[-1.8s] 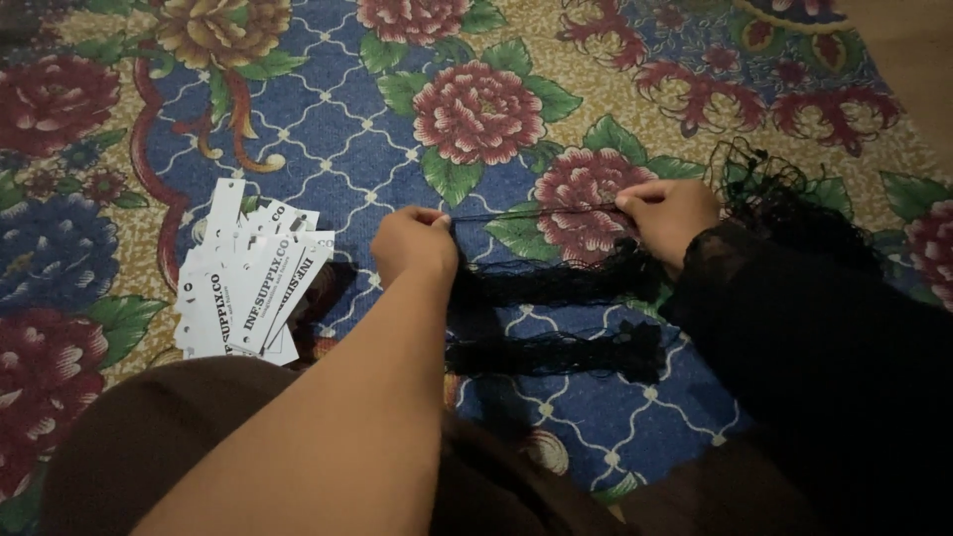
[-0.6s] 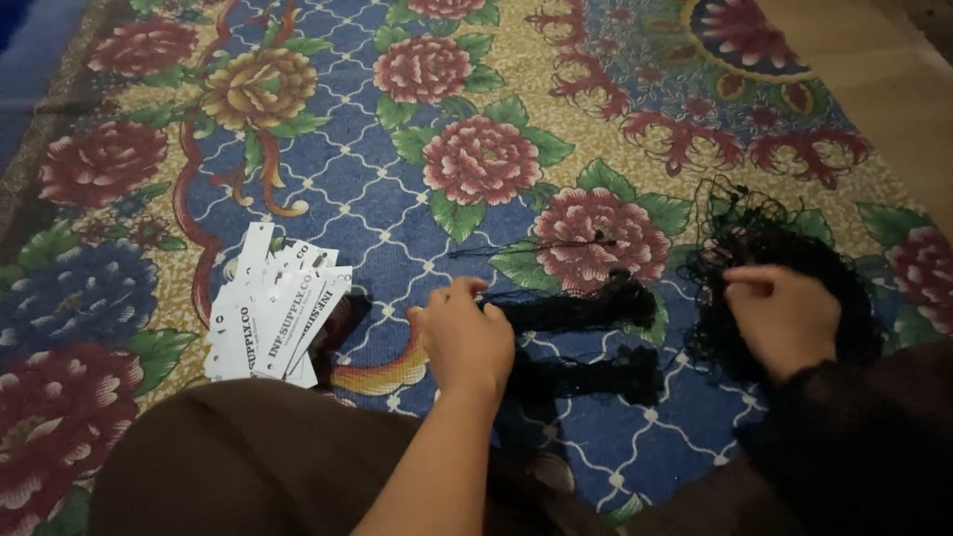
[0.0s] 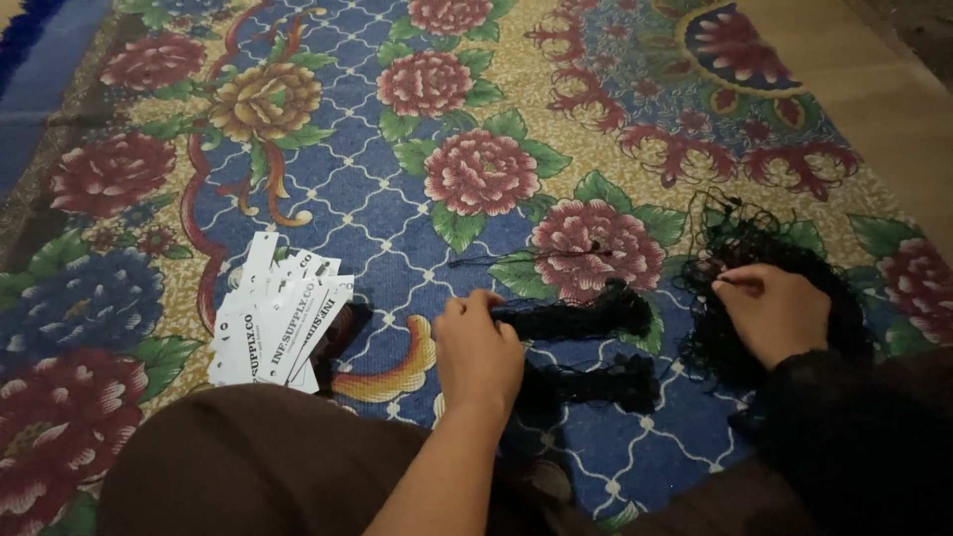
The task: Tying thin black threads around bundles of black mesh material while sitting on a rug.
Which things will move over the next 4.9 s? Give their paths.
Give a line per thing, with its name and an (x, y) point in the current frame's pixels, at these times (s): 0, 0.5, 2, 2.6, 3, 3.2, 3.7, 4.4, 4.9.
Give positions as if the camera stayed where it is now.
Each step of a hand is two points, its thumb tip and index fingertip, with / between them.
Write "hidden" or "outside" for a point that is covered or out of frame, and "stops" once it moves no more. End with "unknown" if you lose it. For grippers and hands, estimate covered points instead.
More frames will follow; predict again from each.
thin black tag string: (721, 286) (643, 311) (620, 300) (540, 258) stops
left hand: (496, 330)/(498, 308) (584, 357)/(589, 304) (538, 319)/(540, 315) (462, 271)/(462, 272) (457, 257)/(457, 258) (458, 256)/(459, 256) (459, 264)/(459, 263) (490, 271)/(482, 253) (482, 279)/(470, 255)
right hand: (720, 289)/(733, 288) (640, 325)/(642, 310) (706, 291)/(703, 292) (612, 241)/(619, 239) (603, 240)/(608, 235) (604, 238)/(606, 236) (613, 248)/(614, 243) (666, 273)/(655, 265) (686, 303)/(671, 286)

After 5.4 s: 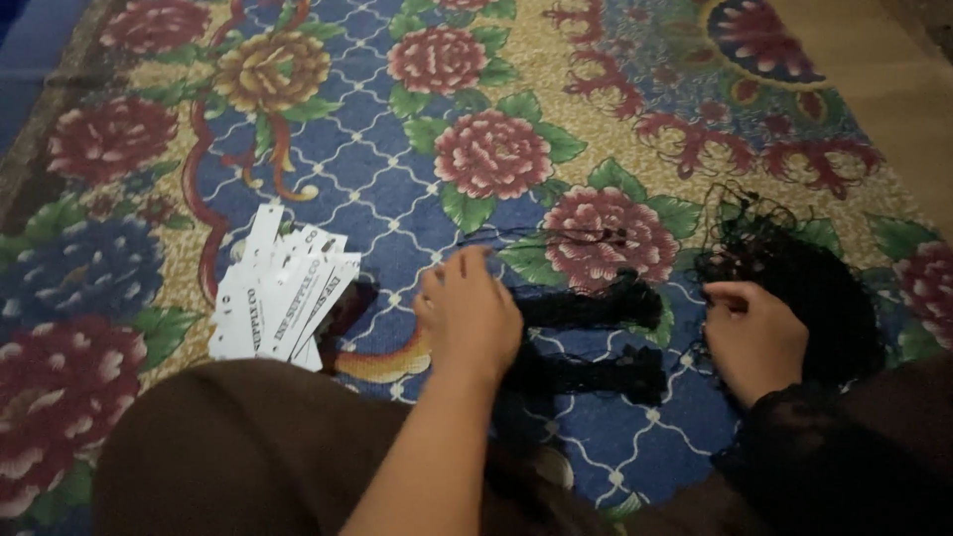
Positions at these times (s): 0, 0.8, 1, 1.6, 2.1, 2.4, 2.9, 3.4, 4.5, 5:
thin black tag string: hidden hidden (729, 282) (707, 303) (621, 329) (616, 328) (566, 261) (529, 240) hidden hidden
left hand: (492, 288)/(485, 256) (524, 318)/(519, 279) (525, 317)/(522, 282) (527, 312)/(522, 277) (617, 347)/(621, 272) (620, 336)/(620, 315) (486, 268)/(486, 273) (449, 250)/(446, 253) (451, 249)/(433, 246) (458, 256)/(442, 252)
right hand: (717, 313)/(712, 298) (727, 284)/(734, 283) (730, 286)/(743, 293) (693, 314)/(708, 309) (618, 340)/(612, 319) (619, 330)/(609, 312) (644, 262)/(647, 250) (614, 248)/(619, 238) (717, 286)/(725, 279) (690, 288)/(694, 276)

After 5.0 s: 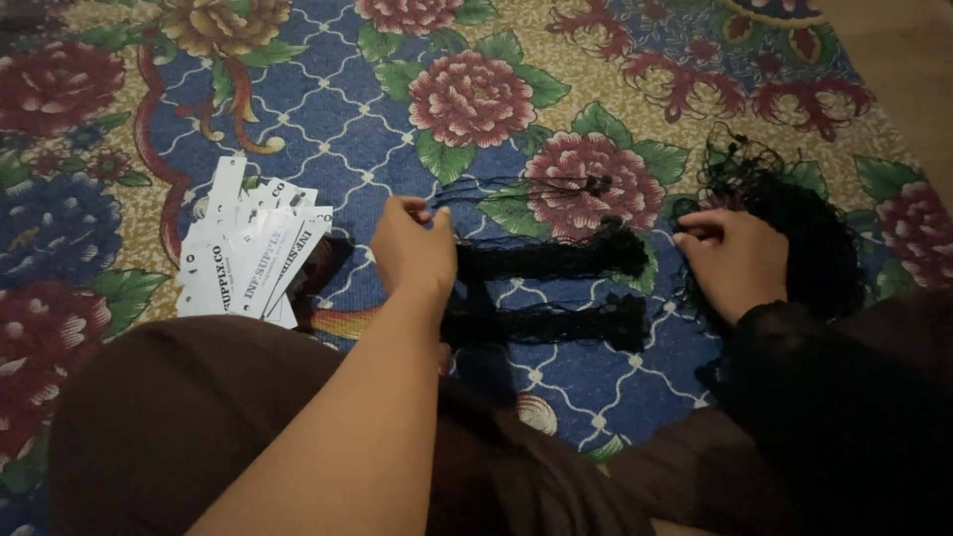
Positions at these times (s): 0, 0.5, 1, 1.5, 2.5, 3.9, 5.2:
thin black tag string: (688, 238) (676, 221) (622, 218) (661, 264) (594, 270) (517, 198) hidden
left hand: (440, 215)/(423, 212) (493, 221)/(477, 202) (631, 231)/(628, 228) (629, 259)/(641, 260) (586, 276)/(592, 271) (431, 207)/(433, 212) (433, 214)/(415, 211)
right hand: (683, 243)/(687, 230) (670, 216)/(672, 213) (616, 193)/(613, 192) (688, 241)/(684, 232) (605, 226)/(593, 263) (606, 194)/(607, 189) (678, 205)/(679, 196)

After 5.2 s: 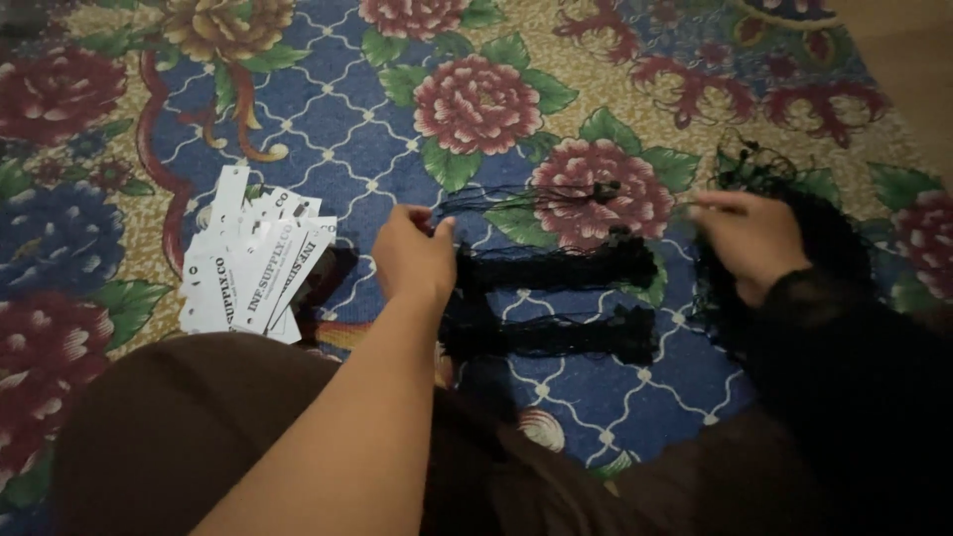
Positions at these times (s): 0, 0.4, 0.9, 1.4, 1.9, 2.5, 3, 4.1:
thin black tag string: hidden hidden (721, 253) (720, 252) (720, 228) (714, 246) (707, 299) (624, 295)
left hand: (445, 225)/(426, 221) (467, 235)/(455, 225) (496, 246)/(485, 235) (504, 252)/(493, 241) (550, 264)/(537, 253) (717, 266)/(711, 226) (695, 309)/(697, 322) (553, 282)/(561, 296)
right hand: (698, 218)/(699, 207) (761, 250)/(758, 243) (726, 253)/(733, 261) (718, 257)/(732, 259) (724, 236)/(724, 225) (713, 240)/(702, 239) (738, 277)/(709, 270) (720, 281)/(693, 279)

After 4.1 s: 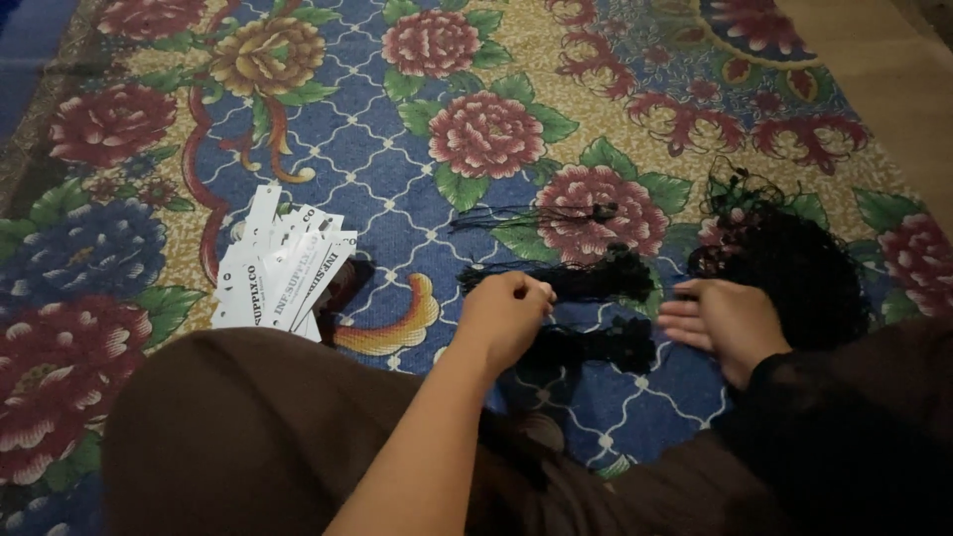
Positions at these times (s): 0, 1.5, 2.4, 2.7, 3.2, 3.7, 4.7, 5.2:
thin black tag string: (610, 301) (562, 223) (538, 216) (540, 215) hidden hidden hidden hidden
thin black tag string: hidden hidden hidden hidden hidden (733, 246) (712, 251) (706, 262)
left hand: (543, 287)/(551, 300) (473, 238)/(475, 247) (458, 222)/(453, 229) (462, 221)/(451, 230) (460, 238)/(448, 251) (483, 259)/(466, 263) (504, 268)/(489, 270) (519, 280)/(508, 278)
right hand: (700, 289)/(677, 288) (653, 215)/(648, 216) (611, 211)/(615, 212) (614, 213)/(619, 214) (713, 245)/(715, 248) (742, 255)/(740, 255) (709, 253)/(728, 257) (707, 270)/(727, 261)

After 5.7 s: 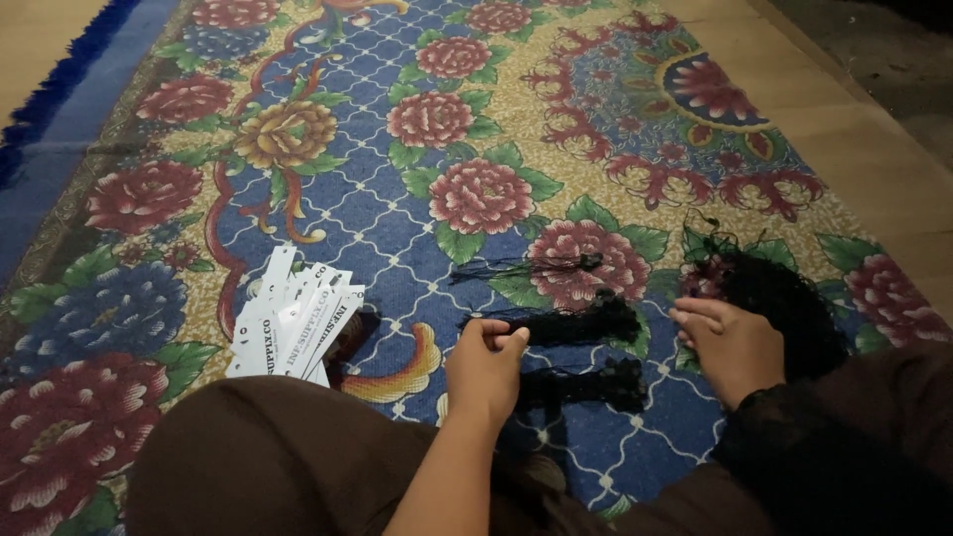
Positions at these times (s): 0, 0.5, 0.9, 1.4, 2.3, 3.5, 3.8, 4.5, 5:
thin black tag string: (682, 311) (685, 323) (691, 308) (662, 321) (626, 326) (561, 285) (536, 273) (524, 263) hidden
left hand: (520, 337)/(507, 334) (519, 337)/(509, 334) (528, 336)/(510, 339) (525, 336)/(511, 340) (589, 356)/(595, 321) (477, 299)/(476, 304) (462, 287)/(461, 289) (454, 273)/(445, 276) (447, 287)/(436, 289)
right hand: (689, 321)/(679, 312) (701, 332)/(692, 322) (692, 321)/(689, 313) (654, 330)/(657, 319) (645, 334)/(644, 313) (642, 281)/(643, 276) (608, 269)/(609, 262) (592, 263)/(597, 252) (703, 293)/(703, 289)

